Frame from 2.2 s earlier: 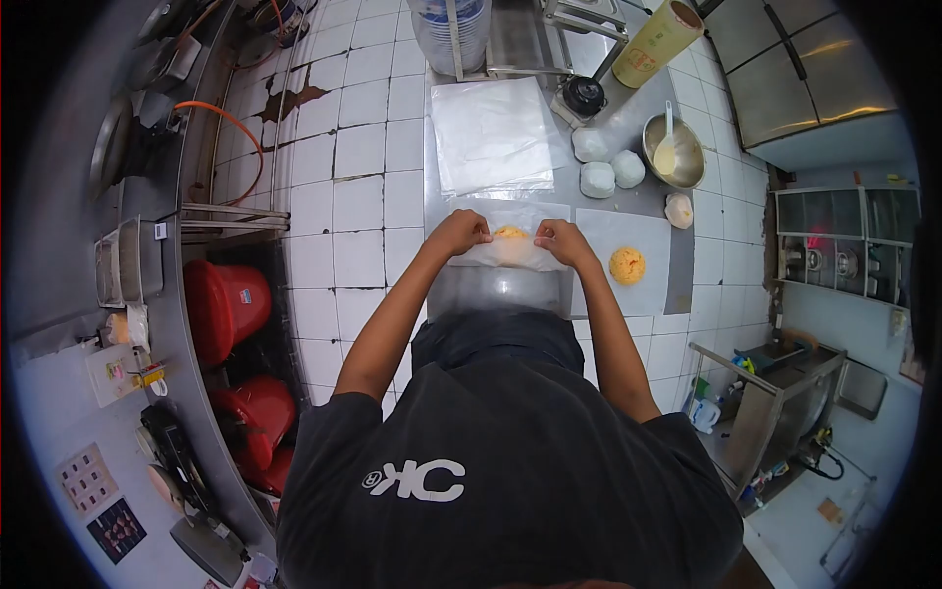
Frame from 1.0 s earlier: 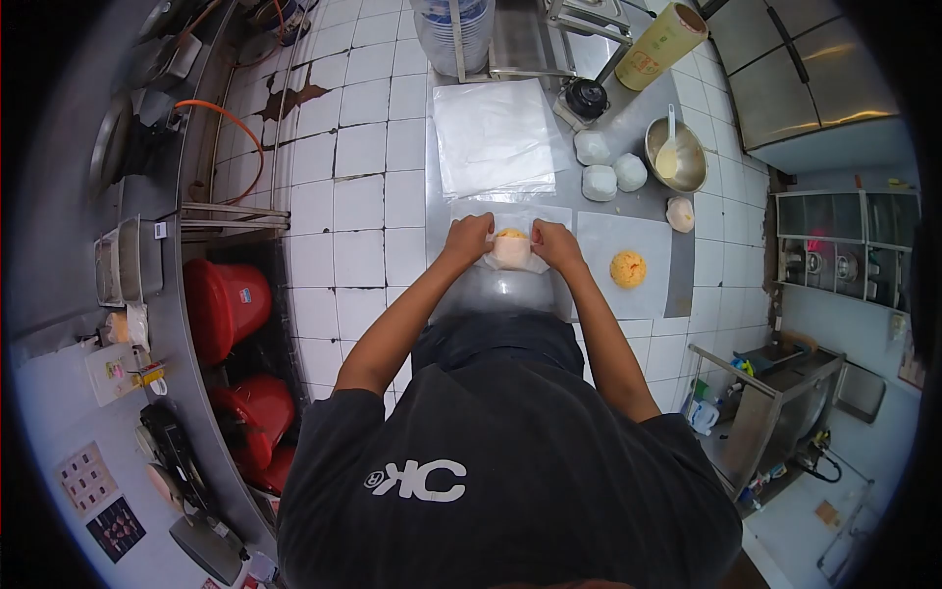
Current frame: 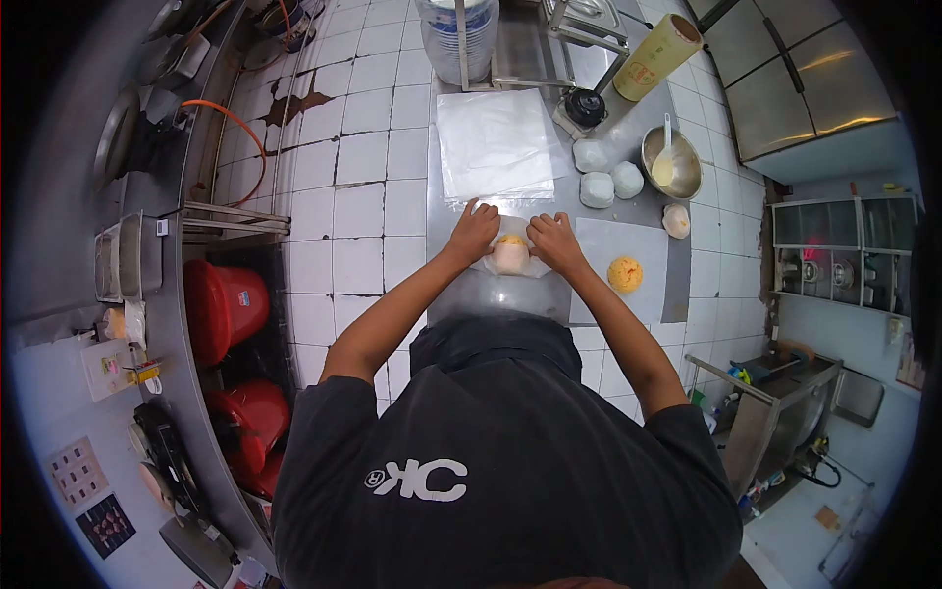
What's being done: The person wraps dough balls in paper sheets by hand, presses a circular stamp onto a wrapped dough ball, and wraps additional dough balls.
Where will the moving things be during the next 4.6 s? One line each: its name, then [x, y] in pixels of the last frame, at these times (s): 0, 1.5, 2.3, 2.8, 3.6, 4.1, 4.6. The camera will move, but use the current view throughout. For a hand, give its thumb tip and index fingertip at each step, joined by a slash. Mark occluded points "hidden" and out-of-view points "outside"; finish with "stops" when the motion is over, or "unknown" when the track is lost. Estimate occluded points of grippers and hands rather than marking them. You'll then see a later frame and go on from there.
left hand: [489, 242]/[493, 227] [484, 267]/[483, 263] [486, 263]/[480, 255] [485, 286]/[485, 278] [485, 263]/[484, 256] stops
right hand: [532, 251]/[534, 238] [537, 270]/[539, 267] [531, 267]/[538, 257] [530, 281]/[530, 275] [526, 258]/[526, 257] [534, 270]/[530, 257] [527, 258]/[526, 259]

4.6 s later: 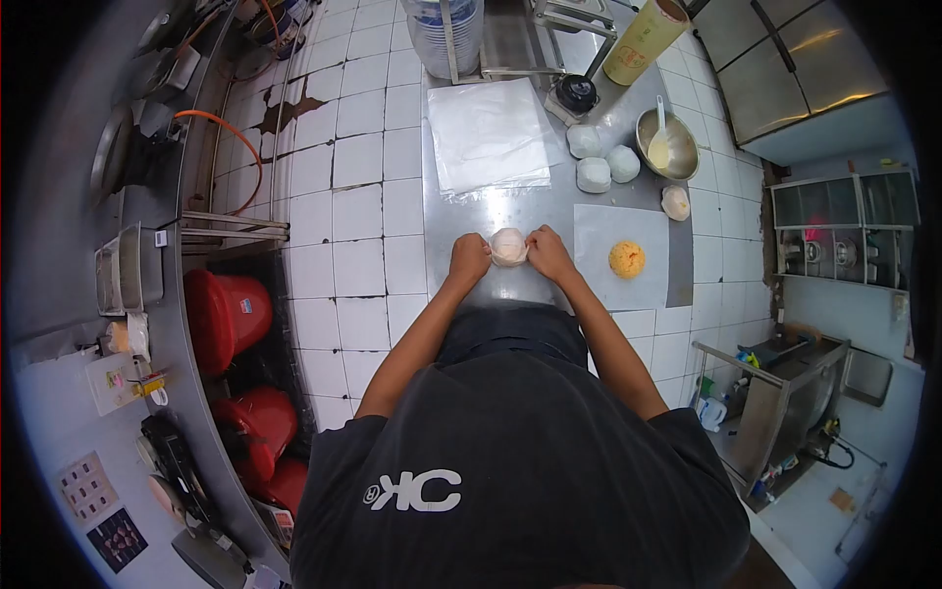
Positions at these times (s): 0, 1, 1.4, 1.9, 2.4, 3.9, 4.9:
orange dough ball: [508, 247] [520, 248] [507, 244] [516, 231] [519, 246] [668, 268] [679, 239]
white wrapping paper sheet: [508, 247] [520, 248] [507, 244] [516, 231] [519, 246] [668, 268] [679, 239]
left hand: [489, 251]/[484, 247] [505, 239]/[508, 227] [477, 221]/[504, 230] [507, 224]/[508, 203] [502, 215]/[519, 213] [644, 265]/[640, 250] [583, 301]/[588, 295]
right hand: [527, 246]/[526, 248] [535, 213]/[533, 227] [526, 219]/[533, 233] [529, 187]/[525, 206] [532, 185]/[501, 192] [668, 269]/[662, 259] [676, 278]/[685, 255]

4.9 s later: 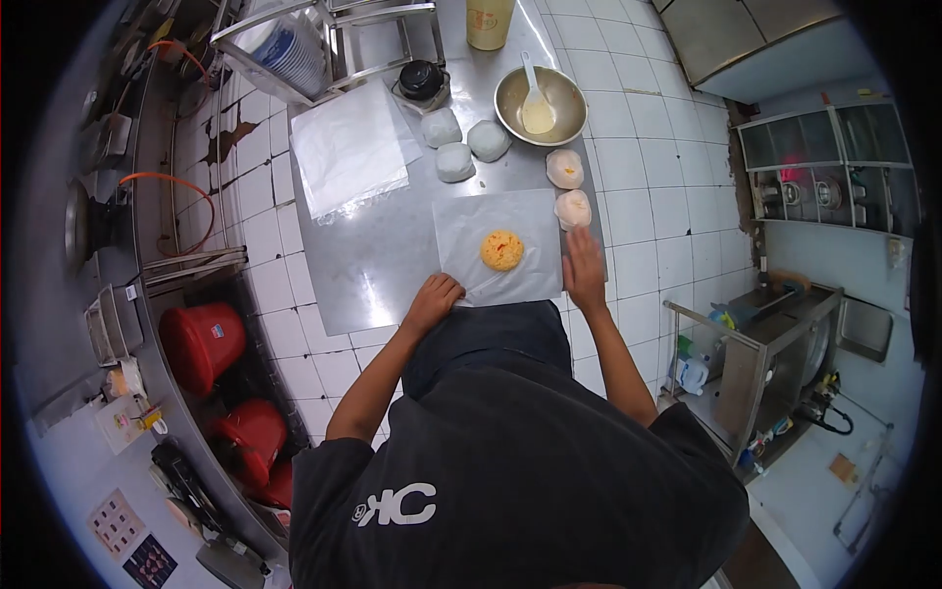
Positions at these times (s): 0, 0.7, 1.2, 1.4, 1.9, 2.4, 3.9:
white wrapping paper sheet: [499, 247] [452, 267] [449, 264] [447, 265] [455, 257] stops
left hand: [456, 299]/[461, 293] [422, 324]/[427, 310] [424, 315]/[427, 307] [419, 303]/[422, 296] [425, 267]/[423, 264] [424, 276]/[419, 263] [426, 268]/[423, 233]
right hand: [565, 259]/[570, 232] [489, 313]/[485, 304] [475, 304]/[474, 296] [477, 288]/[477, 283] [473, 262]/[477, 257] [476, 262]/[480, 257] [475, 260]/[469, 238]

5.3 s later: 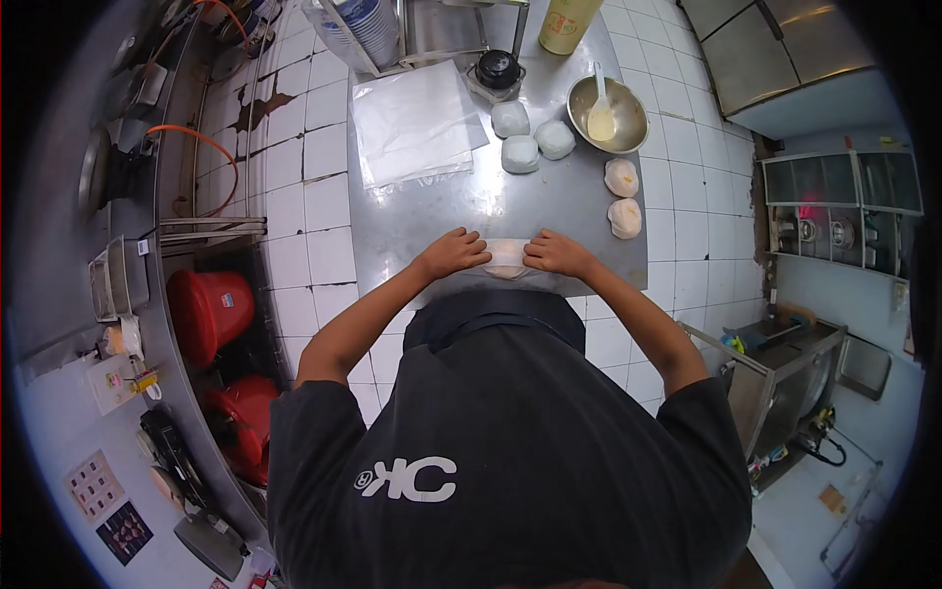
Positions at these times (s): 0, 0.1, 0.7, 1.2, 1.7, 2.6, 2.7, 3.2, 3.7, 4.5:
orange dough ball: [506, 258] [506, 258] [506, 260] [504, 263] [504, 260] [503, 261] [503, 261] [502, 262] [496, 253] [485, 237]
white wrapping paper sheet: [506, 258] [506, 258] [506, 260] [503, 264] [504, 260] [503, 260] [503, 261] [502, 262] [497, 252] [485, 236]
left hand: [474, 258]/[478, 255] [477, 261]/[479, 259] [488, 271]/[471, 271] [479, 265]/[472, 247] [475, 271]/[474, 269] [482, 255]/[479, 248] [481, 258]/[478, 254] [483, 271]/[482, 261] [478, 250]/[476, 246] [463, 222]/[466, 214]
right hand: [535, 262]/[533, 260] [534, 264]/[532, 263] [531, 263]/[532, 254] [528, 264]/[536, 241] [535, 268]/[532, 257] [523, 257]/[526, 254] [525, 257]/[528, 253] [524, 258]/[524, 252] [514, 248]/[515, 241] [506, 223]/[503, 219]

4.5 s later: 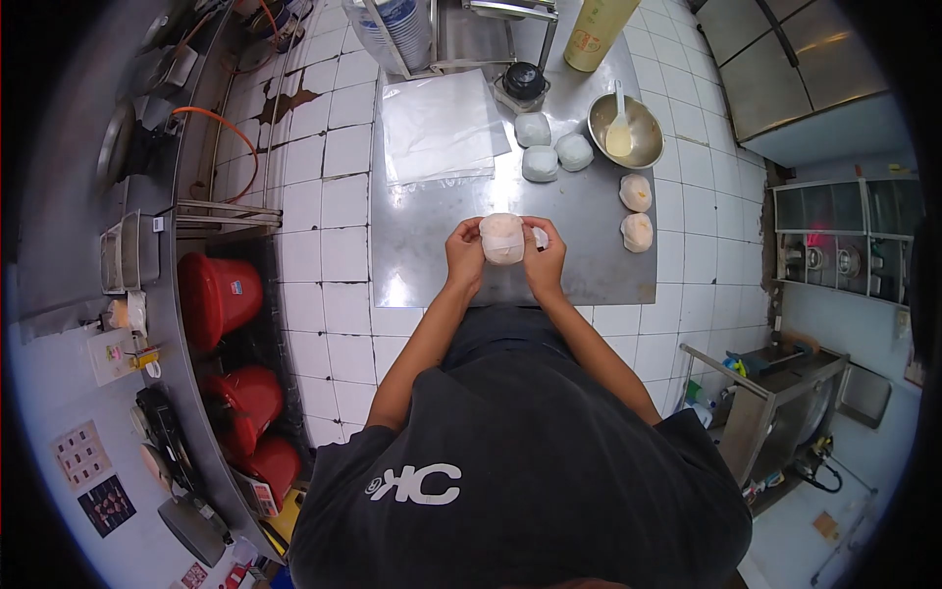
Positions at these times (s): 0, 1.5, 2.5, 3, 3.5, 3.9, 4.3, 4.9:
orange dough ball: [637, 233] [637, 233] [637, 233] [637, 233] [624, 239] [521, 255] [501, 262] [502, 264]
orange dough ball: [502, 239] [508, 233] [595, 197] stops
white wrapping paper sheet: [637, 233] [637, 233] [637, 233] [637, 233] [623, 240] [520, 256] [501, 262] [502, 264]
white wrapping paper sheet: [502, 239] [508, 233] [595, 197] stops
right hand: [524, 225]/[522, 221] [525, 233]/[523, 222] [584, 195]/[592, 181] [596, 194]/[602, 178] [612, 243]/[632, 222] [537, 255]/[542, 236] [509, 253]/[509, 252] [512, 254]/[517, 253]

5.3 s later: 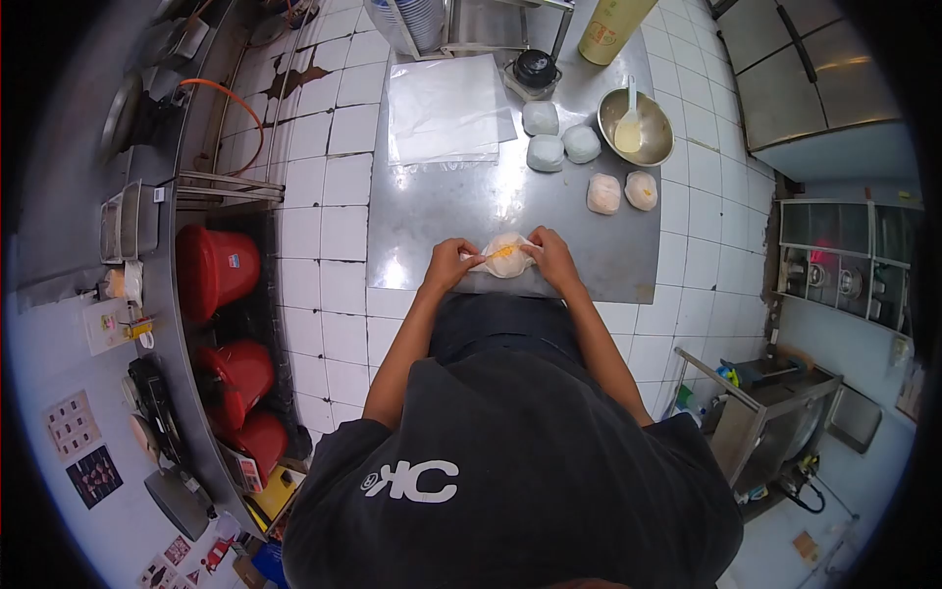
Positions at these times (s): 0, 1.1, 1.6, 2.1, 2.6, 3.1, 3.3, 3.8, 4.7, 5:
black circular stamp: [534, 69] [534, 69] [534, 69] [534, 69] [534, 69] [534, 69] [534, 69] [527, 62] [492, 252] [494, 259]
left hand: [483, 260]/[473, 256] [471, 257]/[466, 244] [471, 254]/[465, 246] [476, 272]/[480, 247] [458, 304]/[458, 301] [456, 230]/[446, 217] [451, 221]/[447, 202] [451, 275]/[450, 258] [492, 295]/[503, 299] [485, 297]/[490, 290]
right hand: [523, 249]/[532, 244] [538, 211]/[537, 210] [553, 207]/[556, 202] [545, 285]/[540, 279] [548, 288]/[548, 287] [534, 211]/[532, 196] [532, 204]/[530, 188] [514, 76]/[521, 48] [500, 265]/[474, 245] [504, 275]/[475, 263]

